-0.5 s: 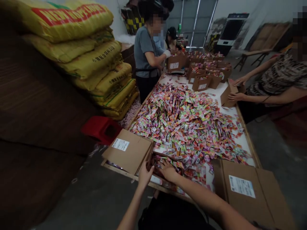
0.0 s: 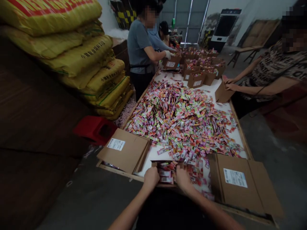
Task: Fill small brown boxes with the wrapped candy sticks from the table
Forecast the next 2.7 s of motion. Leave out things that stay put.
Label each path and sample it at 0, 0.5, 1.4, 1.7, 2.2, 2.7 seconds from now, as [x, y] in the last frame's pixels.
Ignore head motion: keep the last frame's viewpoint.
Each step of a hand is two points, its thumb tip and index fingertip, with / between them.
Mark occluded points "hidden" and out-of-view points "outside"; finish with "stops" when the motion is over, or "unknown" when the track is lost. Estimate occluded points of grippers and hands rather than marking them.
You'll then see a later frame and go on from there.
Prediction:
small bunch of wrapped candy sticks: hidden hidden [175, 153] [177, 145] [164, 158] [166, 170]
left hand: [156, 173]/[158, 173] [155, 169]/[156, 170] [150, 173]/[152, 173] [151, 172]/[151, 175] [152, 169]/[152, 173] [151, 174]/[152, 176]
right hand: [178, 171]/[178, 170] [173, 170]/[176, 171] [180, 157]/[171, 151] [178, 147]/[177, 145] [173, 160]/[168, 155] [170, 182]/[159, 173]

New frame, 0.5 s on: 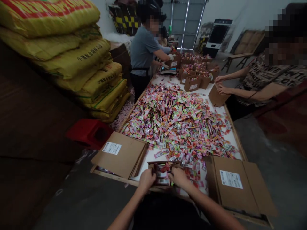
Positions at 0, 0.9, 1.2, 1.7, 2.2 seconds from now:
small bunch of wrapped candy sticks: hidden [173, 156] [174, 148] [162, 162] [164, 174]
left hand: [152, 174]/[153, 175] [148, 177]/[149, 178] [148, 176]/[148, 180] [149, 174]/[149, 178] [149, 179]/[149, 181]
right hand: [171, 174]/[173, 175] [177, 160]/[169, 154] [176, 151]/[175, 148] [170, 163]/[166, 159] [167, 186]/[156, 178]

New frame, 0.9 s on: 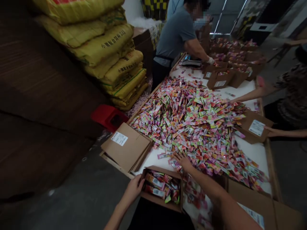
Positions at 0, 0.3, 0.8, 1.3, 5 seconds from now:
small brown cardboard box: [162, 188] [162, 186] [161, 179] [167, 181] [272, 167]
small bunch of wrapped candy sticks: [177, 160] [180, 153] [160, 170] [161, 180] hidden
left hand: [144, 179]/[146, 179] [144, 178]/[145, 181] [146, 176]/[145, 180] [145, 181]/[145, 183] [158, 186]/[158, 185]
right hand: [181, 166]/[173, 157] [181, 156]/[180, 152] [169, 175]/[166, 167] [162, 196]/[153, 181] unknown

